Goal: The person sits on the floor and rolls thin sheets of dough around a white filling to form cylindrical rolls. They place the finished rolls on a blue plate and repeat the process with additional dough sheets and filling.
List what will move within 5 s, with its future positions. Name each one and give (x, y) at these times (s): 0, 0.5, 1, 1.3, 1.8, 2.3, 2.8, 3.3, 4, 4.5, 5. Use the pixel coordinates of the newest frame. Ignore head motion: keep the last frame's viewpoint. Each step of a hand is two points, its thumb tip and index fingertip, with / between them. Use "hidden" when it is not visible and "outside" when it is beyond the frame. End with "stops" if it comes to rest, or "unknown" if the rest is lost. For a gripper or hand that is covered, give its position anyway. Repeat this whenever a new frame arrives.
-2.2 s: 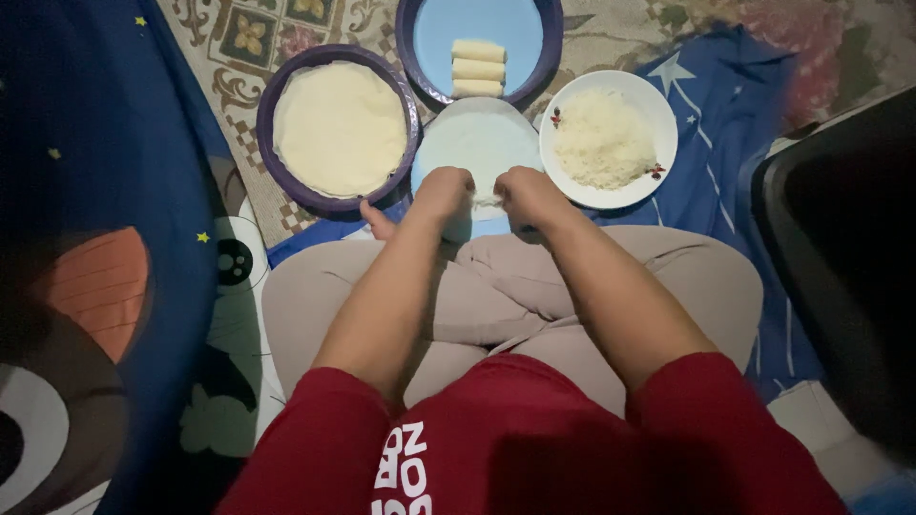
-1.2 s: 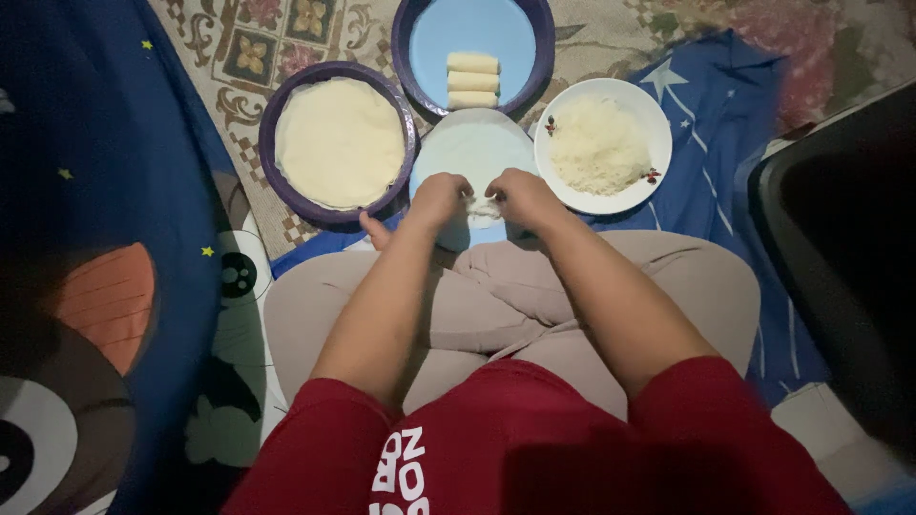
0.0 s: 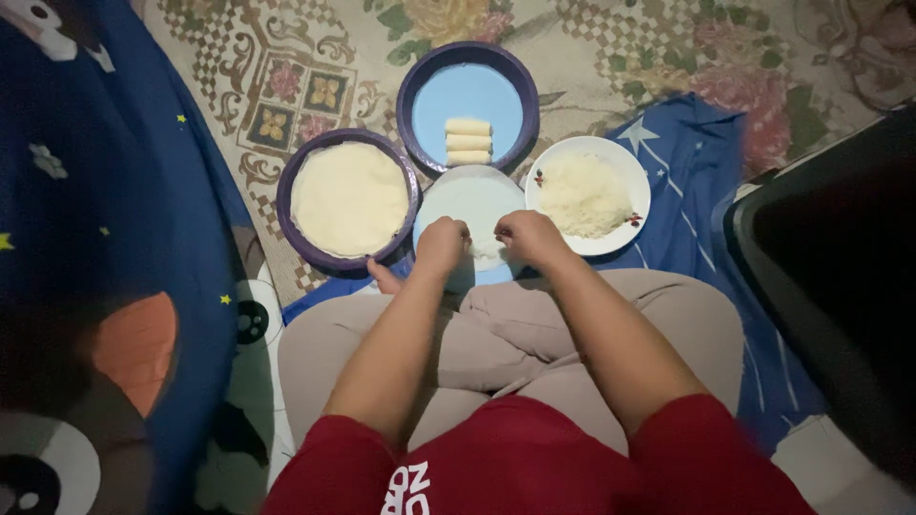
pinch of white noodle filling: hidden hidden (576, 188) (585, 178) (603, 163) (591, 159) (471, 233) hidden hidden hidden hidden
left hand: (466, 244)/(466, 240) (482, 239)/(478, 232) (486, 240)/(485, 233) (483, 239)/(482, 231) (480, 239)/(479, 231) (478, 229)/(478, 219) (463, 252)/(471, 226) (457, 250)/(459, 242) (450, 247)/(458, 242) (456, 246)/(464, 237) (457, 249)/(465, 241)
right hand: (499, 238)/(496, 234) (565, 212)/(566, 205) (583, 183)/(582, 182) (590, 168)/(590, 164) (616, 149)/(617, 142) (608, 144)/(609, 148) (482, 224)/(479, 220) (502, 247)/(497, 243) (508, 244)/(503, 246) (497, 253)/(485, 242) (500, 245)/(480, 234)

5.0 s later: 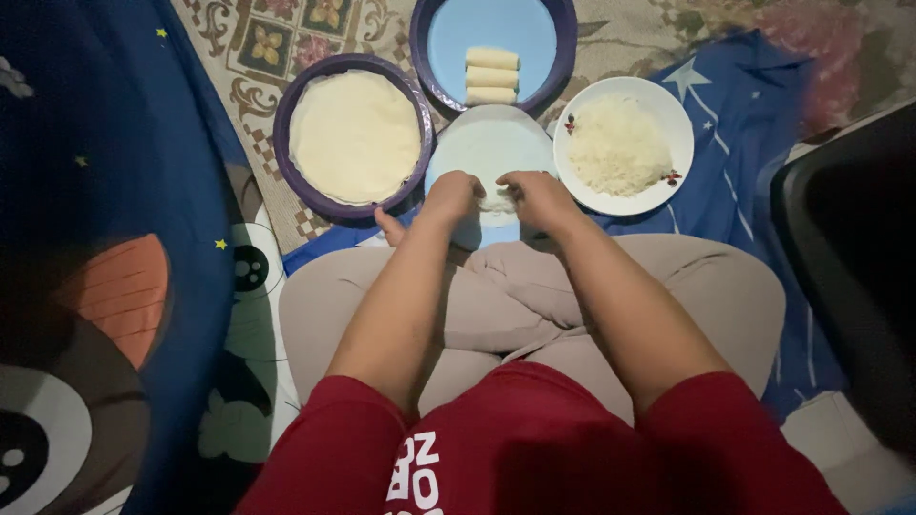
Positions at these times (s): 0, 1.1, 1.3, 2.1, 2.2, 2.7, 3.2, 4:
pinch of white noodle filling: hidden hidden (618, 144) (700, 88) (696, 99) (655, 118) (647, 117) (670, 94)
left hand: (472, 199)/(481, 190) (488, 214)/(478, 187) (487, 207)/(489, 188) (504, 196)/(503, 180) (521, 189)/(519, 169) (648, 143)/(651, 106) (602, 157)/(604, 152) (589, 157)/(607, 126)
right hand: (521, 198)/(499, 185) (619, 151)/(621, 139) (625, 136)/(625, 133) (725, 78)/(728, 80) (721, 81)/(718, 88) (673, 107)/(673, 104) (692, 90)/(690, 80) (735, 66)/(733, 60)

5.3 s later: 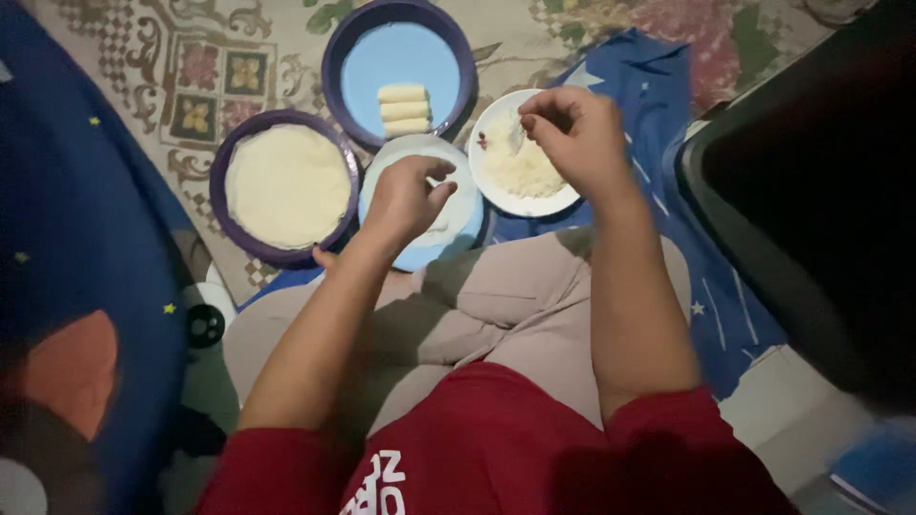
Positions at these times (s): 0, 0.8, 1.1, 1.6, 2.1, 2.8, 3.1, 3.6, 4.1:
pinch of white noodle filling: (515, 136) (437, 213) hidden hidden hidden hidden hidden hidden hidden
left hand: (452, 186)/(451, 172) (428, 213)/(428, 205) (423, 220)/(424, 211) (406, 223)/(413, 215) (420, 230)/(427, 215) (414, 220)/(413, 216) (408, 223)/(412, 219) (414, 235)/(421, 218) (391, 217)/(405, 215)
right hand: (528, 117)/(524, 115) (441, 206)/(438, 203) (452, 215)/(451, 211) (461, 209)/(453, 205) (450, 221)/(442, 213) (451, 212)/(449, 208) (450, 217)/(447, 212) (452, 227)/(450, 220) (466, 211)/(461, 206)

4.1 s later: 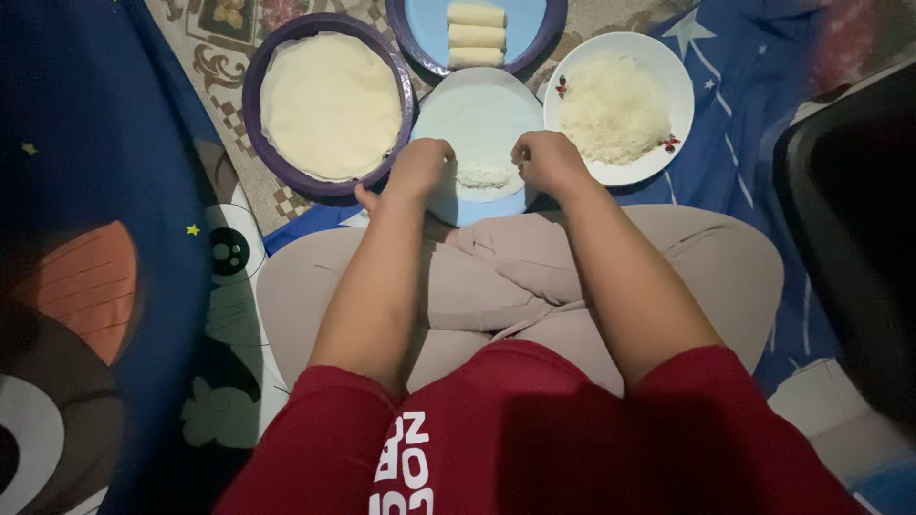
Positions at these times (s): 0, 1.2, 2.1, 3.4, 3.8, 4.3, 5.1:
left hand: (439, 160)/(454, 160) (460, 178)/(468, 165) (484, 172)/(488, 158) (453, 148)/(456, 146) (457, 164)/(466, 156) (476, 177)/(480, 164) (451, 168)/(454, 165)
right hand: (522, 167)/(517, 160) (494, 177)/(490, 174) (605, 109)/(607, 104) (489, 169)/(485, 162) (497, 186)/(486, 177) (497, 178)/(493, 168) (494, 174)/(487, 169)

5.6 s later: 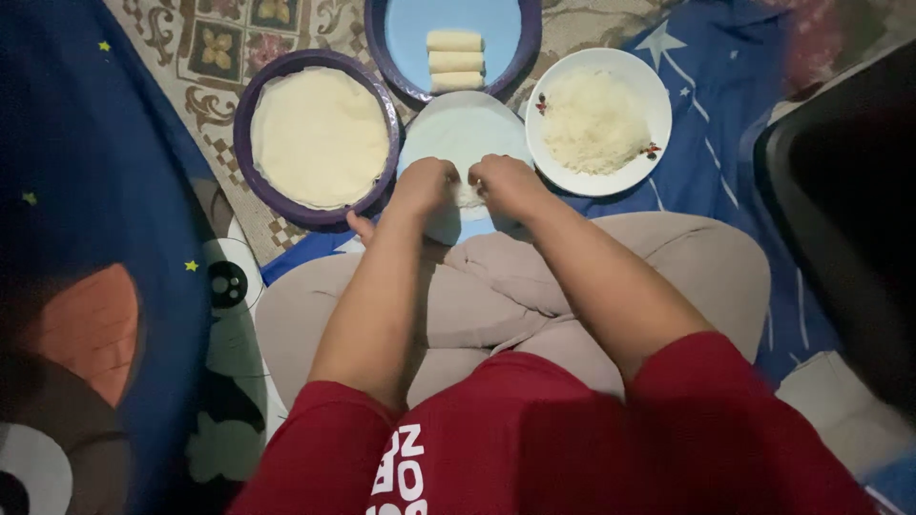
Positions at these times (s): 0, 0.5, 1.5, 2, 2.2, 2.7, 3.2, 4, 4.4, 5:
small mound of white noodle filling: (467, 193) (465, 197) (460, 206) (470, 198) (466, 200) (484, 204) stops
pinch of white noodle filling: hidden hidden hidden hidden hidden hidden (596, 122) (651, 72) (582, 101) (487, 174)
left hand: (446, 191)/(458, 182) (449, 195)/(456, 187) (424, 179)/(436, 175) (446, 183)/(458, 177) (449, 184)/(459, 174) (467, 189)/(478, 172) (504, 220)/(508, 206) (560, 182)/(559, 158) (573, 122)/(572, 112) (483, 184)/(481, 174)
right hand: (482, 190)/(473, 187) (478, 204)/(471, 189) (482, 190)/(460, 182) (498, 175)/(482, 166) (494, 188)/(481, 184) (598, 132)/(596, 115) (600, 113)/(600, 108) (665, 49)/(669, 49) (598, 74)/(598, 82) (487, 167)/(486, 159)

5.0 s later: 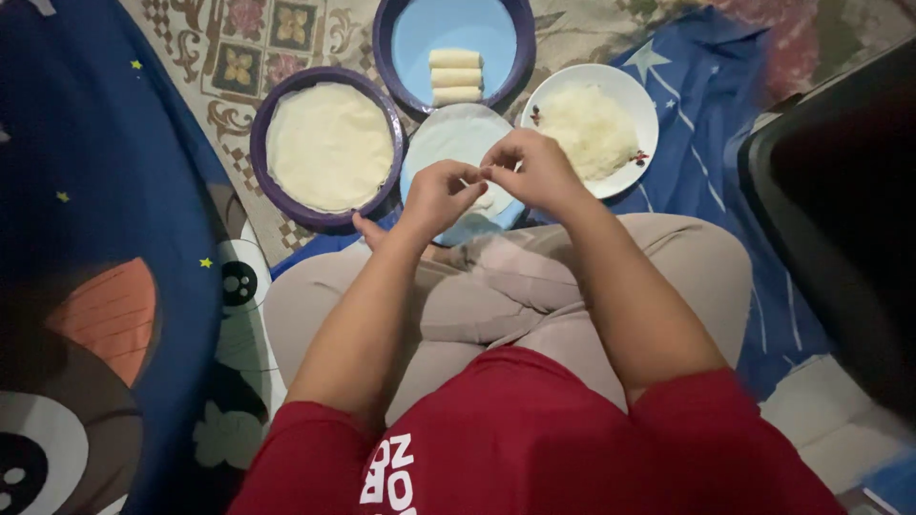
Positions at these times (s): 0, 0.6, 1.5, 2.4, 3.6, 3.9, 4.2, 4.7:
small mound of white noodle filling: (491, 203) (475, 200) (469, 195) (481, 199) (481, 199) (481, 199) (481, 199) hidden
pinch of white noodle filling: hidden hidden hidden (531, 166) (493, 177) (490, 177) (493, 180) (482, 182)
left hand: (482, 188)/(480, 179) (459, 196)/(463, 192) (452, 199)/(467, 178) (460, 212)/(470, 189) (481, 184)/(485, 180) (490, 192)/(487, 165) (482, 185)/(482, 181) (479, 184)/(482, 181)
right hand: (485, 171)/(484, 164) (499, 199)/(496, 199) (484, 184)/(485, 184) (534, 165)/(536, 153) (497, 172)/(497, 163) (499, 177)/(493, 165) (500, 186)/(488, 167) (476, 201)/(472, 188)

